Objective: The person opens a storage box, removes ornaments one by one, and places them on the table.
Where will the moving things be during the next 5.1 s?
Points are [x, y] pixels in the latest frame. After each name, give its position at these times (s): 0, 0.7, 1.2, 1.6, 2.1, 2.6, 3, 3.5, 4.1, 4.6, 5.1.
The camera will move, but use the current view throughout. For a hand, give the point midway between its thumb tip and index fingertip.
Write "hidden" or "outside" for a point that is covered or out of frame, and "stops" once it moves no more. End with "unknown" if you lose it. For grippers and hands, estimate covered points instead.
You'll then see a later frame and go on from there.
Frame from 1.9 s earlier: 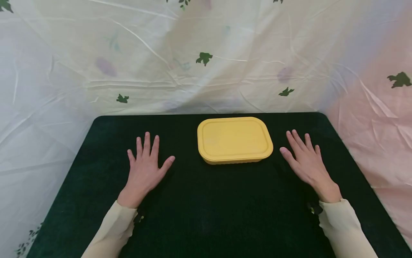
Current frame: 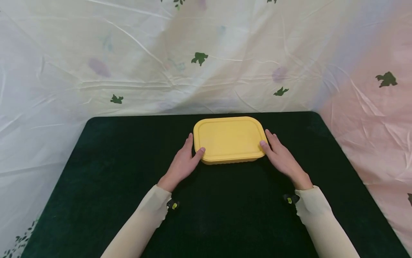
yellow box lid: [230, 138] [230, 138] [230, 136] [231, 135] [226, 135] [215, 136] [203, 139] [185, 143] [166, 145] [153, 149] [145, 151]
left hand: [198, 140] [199, 139] [198, 138] [197, 136] [189, 137] [175, 137] [162, 139] [144, 143] [124, 145] [112, 150] [103, 151]

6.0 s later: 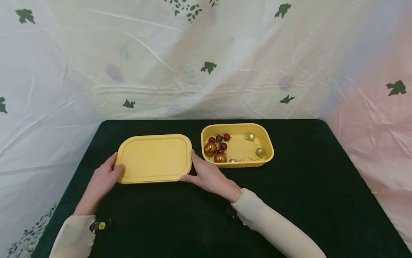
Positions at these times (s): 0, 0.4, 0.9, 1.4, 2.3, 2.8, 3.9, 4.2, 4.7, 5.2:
left hand: [120, 157] [120, 159] [120, 160] [119, 161] [122, 165] [131, 155] [194, 147] [201, 148] unknown
right hand: [186, 162] [185, 162] [183, 163] [182, 163] [182, 166] [180, 168] [215, 149] [214, 145] [212, 144] [209, 147]

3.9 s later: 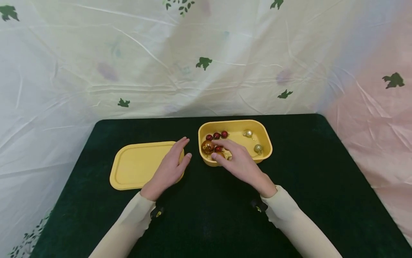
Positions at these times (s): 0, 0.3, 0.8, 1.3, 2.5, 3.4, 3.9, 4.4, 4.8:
large copper ball ornament: [207, 147] [207, 147] [207, 147] [207, 147] [214, 143] [243, 147] [264, 156] [274, 166] [274, 168]
right hand: [212, 148] [211, 143] [209, 142] [206, 145] [215, 142] [245, 145] [265, 154] [274, 164] [274, 167]

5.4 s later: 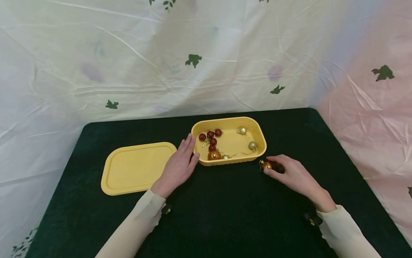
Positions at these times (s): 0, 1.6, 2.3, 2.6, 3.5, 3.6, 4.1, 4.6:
large copper ball ornament: [214, 156] [214, 156] [214, 156] [214, 155] [213, 155] [213, 154] [216, 148] [220, 144]
right hand: [267, 164] [219, 147] [211, 149] [211, 150] [209, 152] [210, 152] [214, 146] [219, 141]

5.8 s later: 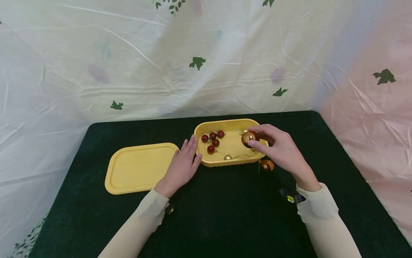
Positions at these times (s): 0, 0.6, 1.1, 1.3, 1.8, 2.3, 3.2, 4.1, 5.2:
large copper ball ornament: [249, 139] [272, 143] [283, 147] [284, 151] [282, 155] [281, 157] [280, 159] stops
right hand: [249, 136] [273, 139] [285, 144] [285, 147] [283, 151] [282, 152] [279, 154] [278, 154] [273, 146]

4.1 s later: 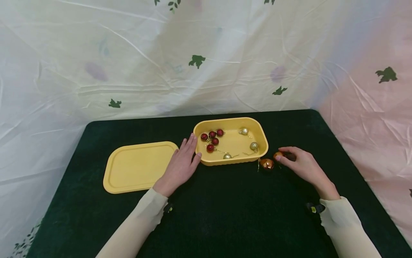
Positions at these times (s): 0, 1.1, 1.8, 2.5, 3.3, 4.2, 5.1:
right hand: [278, 153] [273, 144] [249, 144] [226, 143] [211, 141] [207, 146] [209, 149]

